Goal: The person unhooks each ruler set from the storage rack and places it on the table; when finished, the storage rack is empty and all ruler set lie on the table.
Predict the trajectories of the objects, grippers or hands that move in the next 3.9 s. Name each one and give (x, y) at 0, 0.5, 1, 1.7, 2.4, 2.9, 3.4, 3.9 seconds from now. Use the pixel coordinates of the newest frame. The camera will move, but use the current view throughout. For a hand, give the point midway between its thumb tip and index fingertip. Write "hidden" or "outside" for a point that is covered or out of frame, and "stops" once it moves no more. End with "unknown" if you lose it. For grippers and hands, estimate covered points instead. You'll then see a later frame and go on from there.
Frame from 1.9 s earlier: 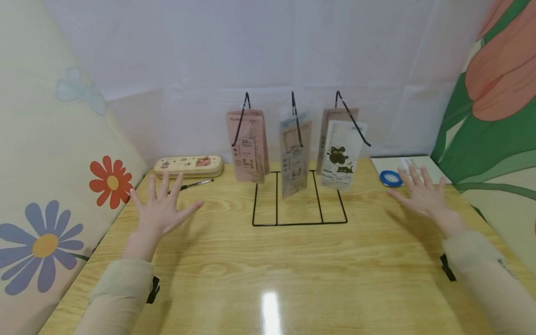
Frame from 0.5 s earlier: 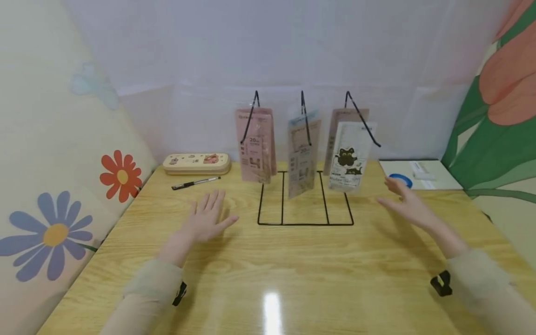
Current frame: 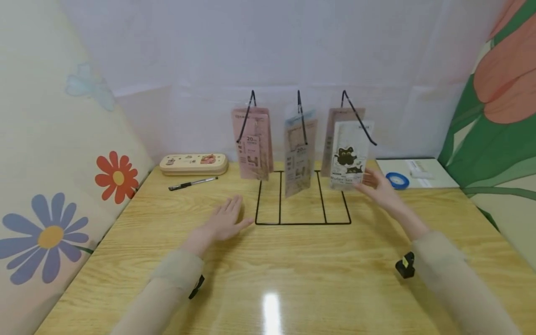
white ruler set with black cats: (349, 155) (344, 156) (349, 172) (404, 199) (379, 218) (373, 214) stops
grey-purple ruler set: (335, 118) (335, 118) (335, 118) (335, 118) (335, 118) (335, 118) (335, 118) (341, 145)
left hand: (230, 206) (236, 209) (242, 209) stops
right hand: (339, 174) (329, 176) (333, 188) (386, 221) (373, 220) (354, 182) (331, 161) (324, 163)

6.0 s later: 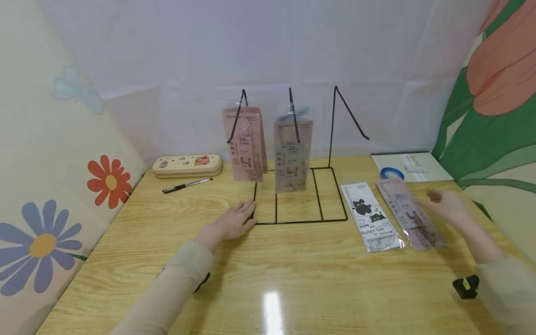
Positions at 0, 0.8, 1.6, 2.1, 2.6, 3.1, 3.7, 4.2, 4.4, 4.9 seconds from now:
grey-purple ruler set: (292, 155) (292, 155) (294, 164) (299, 182) (304, 210) (378, 202) (461, 195) (445, 207) stops
right hand: (397, 191) (299, 177) (279, 186) (286, 205) (294, 234) (360, 232) (444, 204) (446, 198) (434, 185) (363, 187)

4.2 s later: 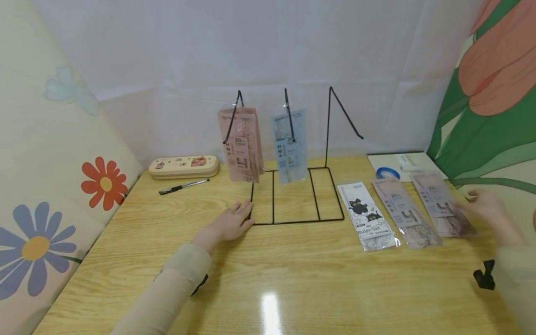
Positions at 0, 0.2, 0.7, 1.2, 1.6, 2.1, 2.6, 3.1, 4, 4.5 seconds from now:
pink ruler set: (240, 147) (240, 147) (240, 147) (240, 147) (240, 147) (240, 147) (240, 147) (240, 147) (240, 150) (240, 171)
right hand: (440, 197) (429, 184) (359, 187) (314, 203) stops

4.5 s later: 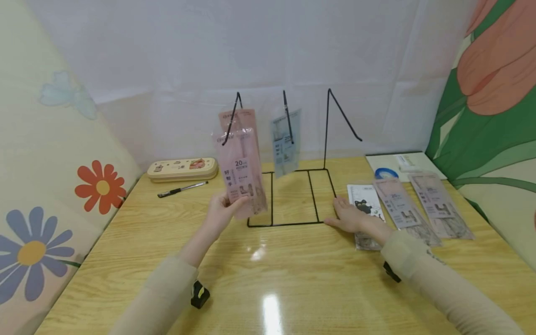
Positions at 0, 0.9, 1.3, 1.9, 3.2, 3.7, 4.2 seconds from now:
pink ruler set: (241, 173) (199, 197) (209, 209) (213, 216) stops
pink ruler set: (240, 122) (240, 122) (240, 122) (240, 122) (246, 147) (246, 155) (240, 176)
left hand: (231, 194) (190, 214) (193, 218) (188, 182) (235, 166) (234, 176) (230, 198)

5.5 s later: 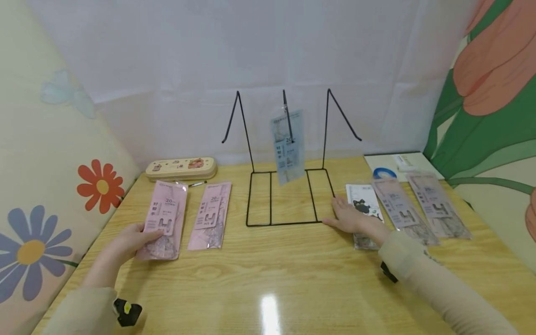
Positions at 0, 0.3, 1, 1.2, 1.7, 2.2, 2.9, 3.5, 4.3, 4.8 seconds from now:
light blue ruler set: (288, 147) (288, 147) (288, 147) (288, 147) (288, 147) (290, 147) (292, 171) (290, 199) (166, 196) (147, 213)

